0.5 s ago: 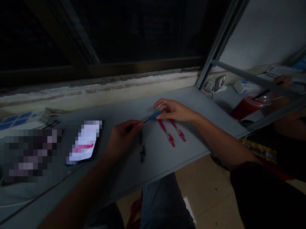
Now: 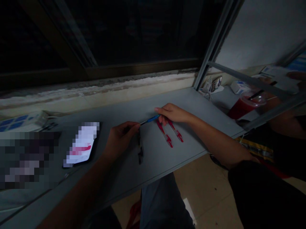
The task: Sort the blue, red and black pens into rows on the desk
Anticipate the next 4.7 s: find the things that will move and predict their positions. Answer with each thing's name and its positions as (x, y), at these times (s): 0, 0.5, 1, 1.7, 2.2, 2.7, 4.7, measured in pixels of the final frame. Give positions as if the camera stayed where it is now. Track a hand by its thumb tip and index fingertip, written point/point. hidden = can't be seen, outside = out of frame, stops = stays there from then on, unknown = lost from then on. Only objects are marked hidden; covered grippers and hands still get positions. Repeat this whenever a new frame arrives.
blue pen: (145, 122) (144, 122) (157, 133) (157, 133) (157, 130) stops
left hand: (139, 126)/(140, 127) (138, 126)/(139, 126) (158, 152)/(164, 140) (157, 149)/(162, 143) (156, 149)/(161, 143) (155, 147)/(160, 143) (75, 119)/(70, 130)
right hand: (152, 113)/(158, 120) (151, 116)/(160, 123) (150, 114)/(161, 121) (150, 116)/(162, 123) (149, 120)/(161, 124) (148, 124)/(160, 125) (150, 125)/(160, 127)

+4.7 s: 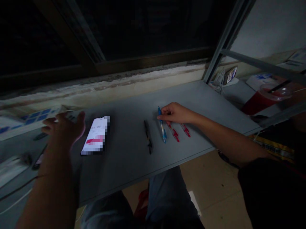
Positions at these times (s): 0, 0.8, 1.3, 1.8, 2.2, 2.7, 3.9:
blue pen: (162, 125) (162, 126) (166, 129) stops
black pen: (148, 137) (148, 137) (148, 137) (145, 133) (154, 123) (153, 120) (150, 118)
left hand: (88, 113)/(85, 123) (163, 147)/(165, 141) (166, 149)/(162, 142) (147, 133)/(146, 129) (153, 133)/(151, 129) (148, 125)/(152, 128) (147, 126)/(147, 130)
right hand: (157, 119)/(167, 121) (155, 121)/(167, 124) (157, 123)/(169, 125) (150, 125)/(161, 126) (148, 124)/(165, 130) (151, 111)/(167, 119) (156, 112)/(157, 107)

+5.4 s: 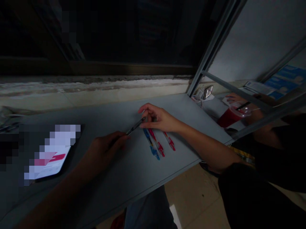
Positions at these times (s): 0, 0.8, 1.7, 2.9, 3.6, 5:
blue pen: (151, 143) (151, 143) (151, 143) (151, 143) (146, 145) (143, 148)
black pen: (133, 128) (133, 133) (139, 140) (135, 142) (135, 147) (139, 149)
red pen: (156, 142) (156, 142) (156, 142) (156, 142) (147, 143) (147, 146)
red pen: (168, 138) (168, 138) (168, 138) (165, 136) (151, 143) (137, 131)
left hand: (128, 138)/(127, 145) (128, 138)/(128, 144) (144, 165)/(144, 160) (144, 162)/(141, 158) (144, 168)/(142, 162) (130, 143)/(132, 133)
right hand: (138, 127)/(142, 123) (138, 127)/(144, 130) (136, 124)/(148, 130) (156, 132)/(166, 132) (144, 133)/(151, 138) (141, 112)/(155, 128)

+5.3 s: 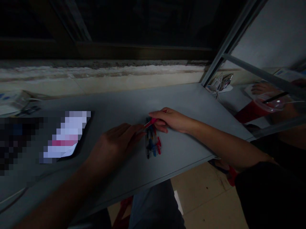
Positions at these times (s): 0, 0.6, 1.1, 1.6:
left hand: (142, 135)/(144, 130) (138, 133)/(140, 134) (138, 132)/(139, 133) (138, 130)/(140, 134)
right hand: (147, 110)/(164, 125) (149, 121)/(156, 127) (149, 124)/(150, 120) (153, 120)/(157, 116)

